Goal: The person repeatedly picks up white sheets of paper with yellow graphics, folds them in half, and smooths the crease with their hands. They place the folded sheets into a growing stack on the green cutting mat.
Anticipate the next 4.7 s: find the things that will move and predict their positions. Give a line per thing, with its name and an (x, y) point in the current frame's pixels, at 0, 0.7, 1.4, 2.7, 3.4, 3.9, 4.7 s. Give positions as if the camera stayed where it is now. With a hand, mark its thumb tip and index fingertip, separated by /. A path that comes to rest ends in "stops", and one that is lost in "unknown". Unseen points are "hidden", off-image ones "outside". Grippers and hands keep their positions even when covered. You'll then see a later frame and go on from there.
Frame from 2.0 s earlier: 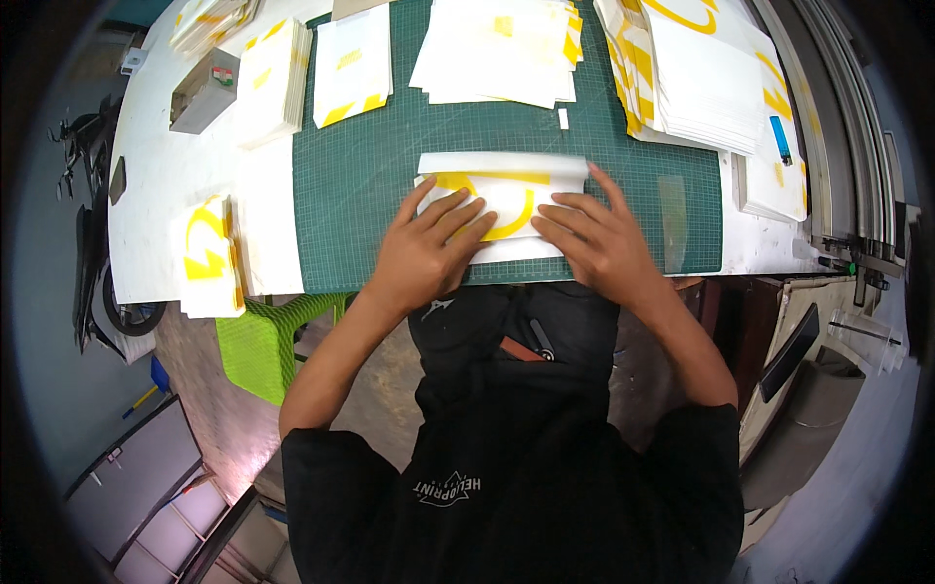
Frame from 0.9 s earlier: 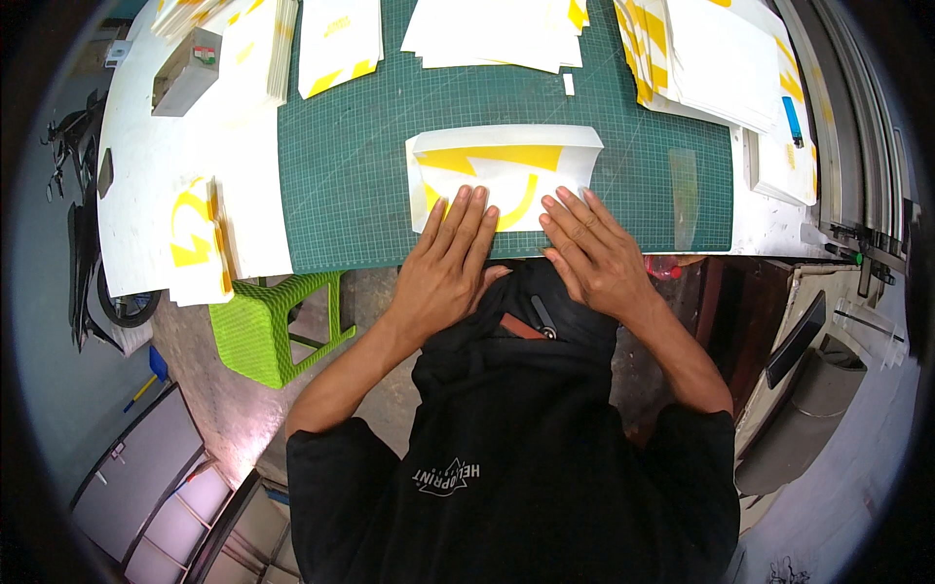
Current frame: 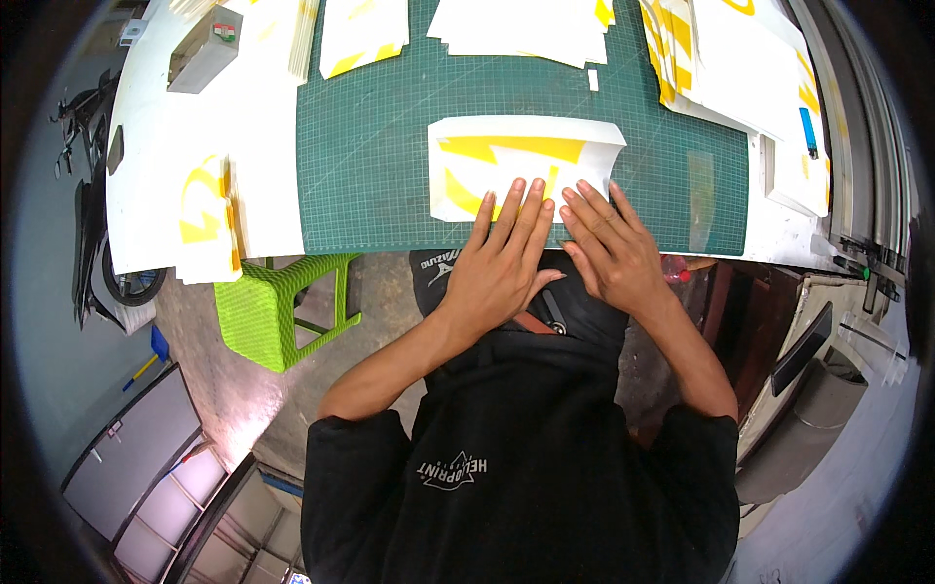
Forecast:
clear plastic ruler: (701, 200) (701, 200) (701, 200) (701, 200) (705, 200) (541, 182) (645, 109)
left hand: (555, 277)/(544, 204) (567, 285)/(556, 205) (568, 288)/(552, 211) (505, 210)/(482, 132) (500, 200)/(475, 131) (493, 220)/(465, 126) (494, 218)/(452, 116)
right hand: (569, 248)/(564, 209) (629, 223)/(628, 188) (544, 171)/(540, 142) (511, 205)/(533, 133) (699, 200)/(716, 205) (540, 213)/(552, 182) (637, 115)/(645, 96)

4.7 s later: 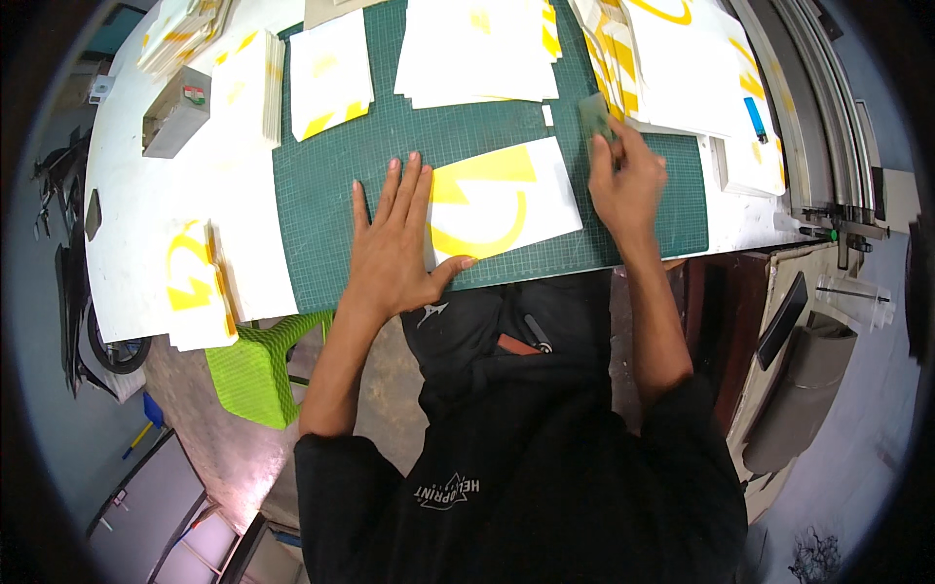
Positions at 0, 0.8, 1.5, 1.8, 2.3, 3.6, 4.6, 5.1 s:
white paper bag with yellow logo: (491, 201) (498, 203) (493, 204) (532, 246) (413, 230) (337, 74) stops
white paper bag with yellow logo: (478, 44) (478, 44) (478, 44) (478, 44) (478, 44) (509, 231) (516, 194) (513, 196)
clear plastic ruler: (599, 136) (544, 244) (528, 131) (605, 178) stops
left hand: (472, 258)/(422, 166) (491, 263)/(472, 234) (498, 283)/(476, 244) (485, 319)/(510, 297) (402, 247)/(368, 216) (426, 253)/(425, 199) (412, 224)/(385, 195) (445, 248)/(408, 201)
right hand: (592, 141)/(597, 121) (561, 262)/(553, 230) (544, 146)/(538, 117) (583, 253)/(598, 203) (471, 196)/(473, 167) (577, 213)/(570, 184) (597, 208)/(597, 202) (590, 211)/(588, 198)

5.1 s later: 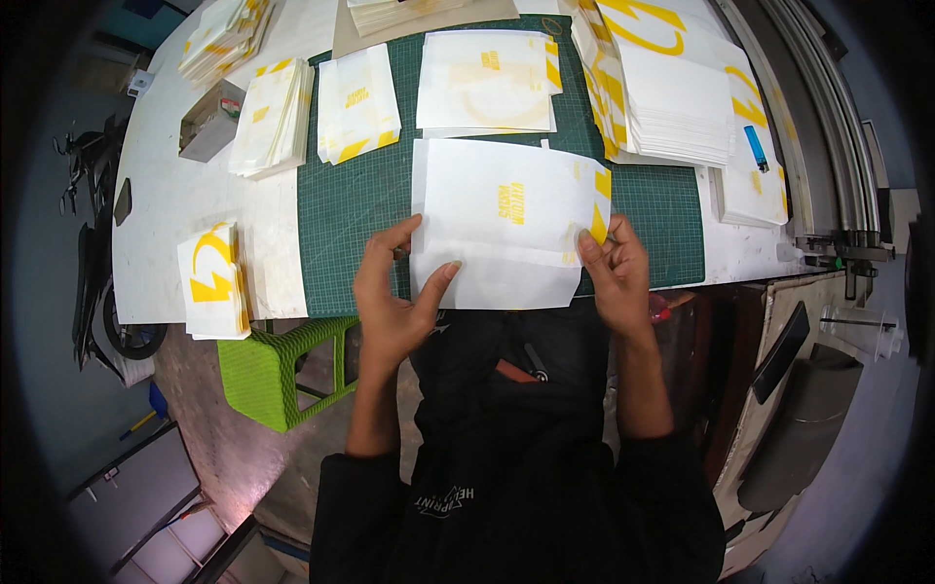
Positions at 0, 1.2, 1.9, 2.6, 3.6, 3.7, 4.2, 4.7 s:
white paper bag with yellow logo: (507, 223) (504, 219) (506, 215) (507, 234) (505, 278) (499, 278) (495, 286) (469, 283)
left hand: (442, 268)/(411, 222) (453, 279)/(445, 243) (444, 270)/(441, 245) (445, 280)/(442, 262) (444, 286)/(442, 278) (443, 284)/(441, 277) (448, 287)/(449, 283) (408, 291)/(407, 284)
right hand: (579, 239)/(579, 227) (567, 264)/(567, 245) (572, 268)/(578, 246) (578, 268)/(584, 269) (569, 294)/(570, 283) (561, 294)/(563, 285) (540, 302)/(540, 294) (575, 308)/(576, 296)

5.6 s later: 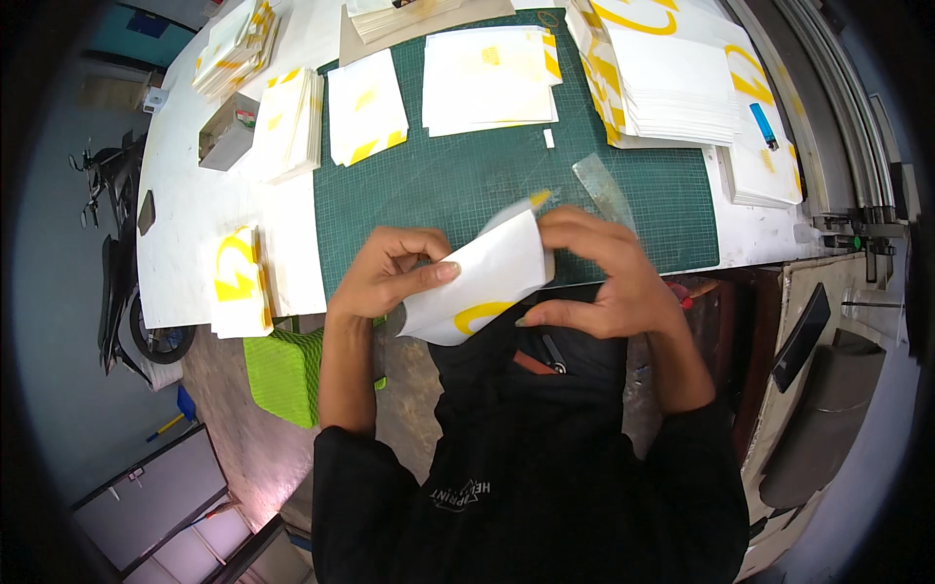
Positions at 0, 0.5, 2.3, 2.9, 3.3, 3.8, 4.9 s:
white paper bag with yellow logo: (479, 274) (471, 267) (455, 248) (483, 255) (482, 261) (479, 270) (475, 247)
left hand: (456, 270)/(451, 278) (439, 234)/(430, 244) (412, 233)/(407, 250) (435, 302)/(438, 291) (426, 302)/(432, 284) (417, 302)/(430, 297) (389, 274)/(397, 261)
right hand: (529, 322)/(523, 245) (548, 296)/(539, 295) (535, 267)/(522, 235) (537, 234)/(519, 216) (555, 234)/(557, 227) (541, 241)/(543, 226) (572, 210)/(577, 228)

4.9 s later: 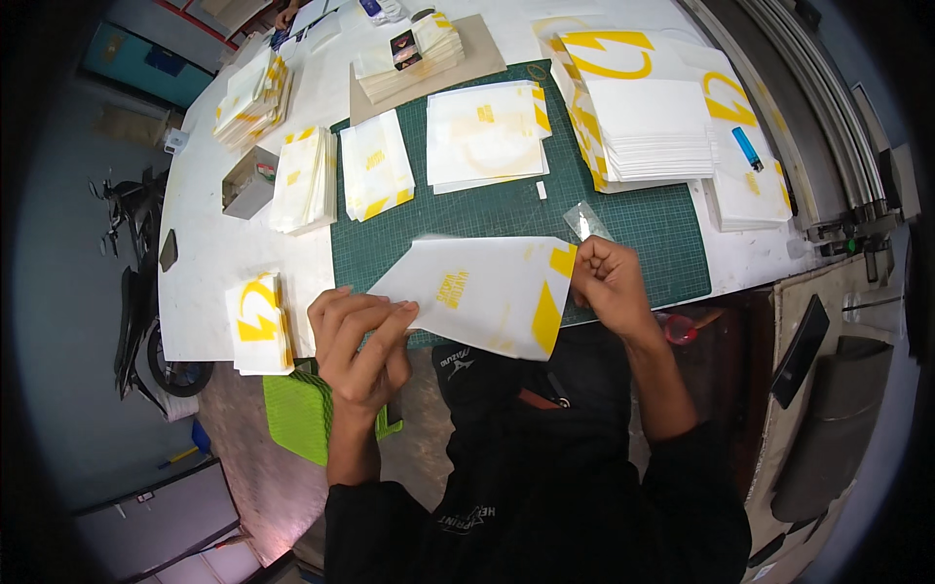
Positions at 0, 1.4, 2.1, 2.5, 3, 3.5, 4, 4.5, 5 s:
white paper bag with yellow logo: (475, 293) (495, 249) (497, 263) (498, 253) (499, 254) (507, 281) (500, 276) stops
left hand: (400, 318)/(406, 306) (426, 267)/(430, 263) (447, 282)/(448, 287) (450, 281)/(444, 269) (452, 310)/(444, 276) (463, 323)/(452, 266) (463, 315)/(450, 257) (463, 320)/(441, 254) (460, 322)/(434, 251)
right hand: (563, 256)/(569, 272) (566, 246)/(570, 230) (558, 256)/(555, 251) (556, 251)/(554, 244) (569, 290)/(562, 253) (569, 304)/(558, 233) (561, 290)/(555, 220) (554, 273)/(549, 244) (551, 243)/(546, 224)

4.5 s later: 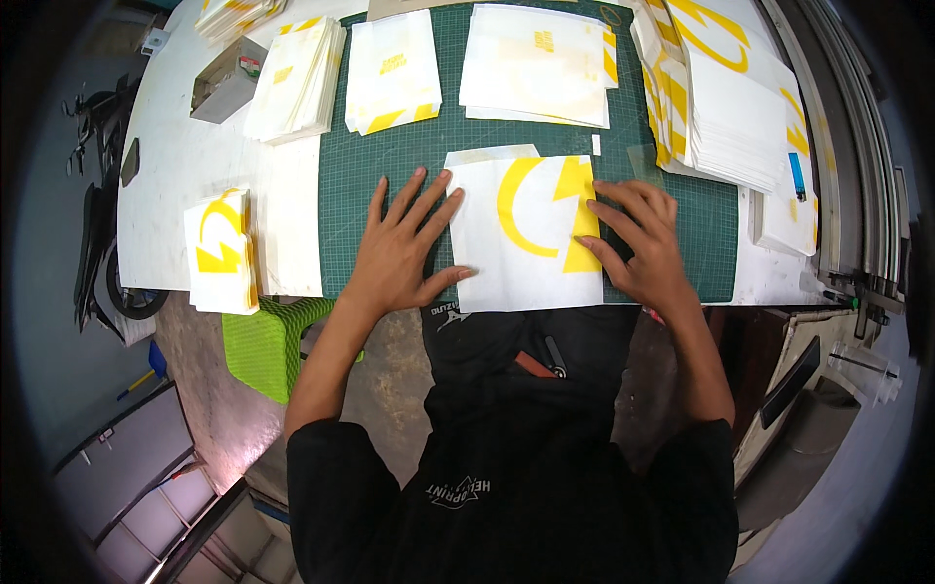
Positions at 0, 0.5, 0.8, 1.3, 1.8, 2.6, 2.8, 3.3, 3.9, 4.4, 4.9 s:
white paper bag with yellow logo: (524, 231) (522, 230) (522, 229) (530, 211) (527, 198) (510, 206) stops
left hand: (470, 272)/(457, 190) (465, 273)/(448, 186) (464, 272)/(447, 184) (493, 269)/(460, 197) (493, 250)/(495, 200) (470, 256)/(492, 233) (476, 268)/(496, 237) (515, 299)/(510, 244) unknown
right hand: (588, 240)/(591, 208) (589, 205)/(587, 182) (592, 248)/(589, 204) (555, 289)/(574, 238) (560, 247)/(566, 200) (565, 256)/(553, 237) (566, 266)/(554, 246) (544, 288)/(549, 255) stops

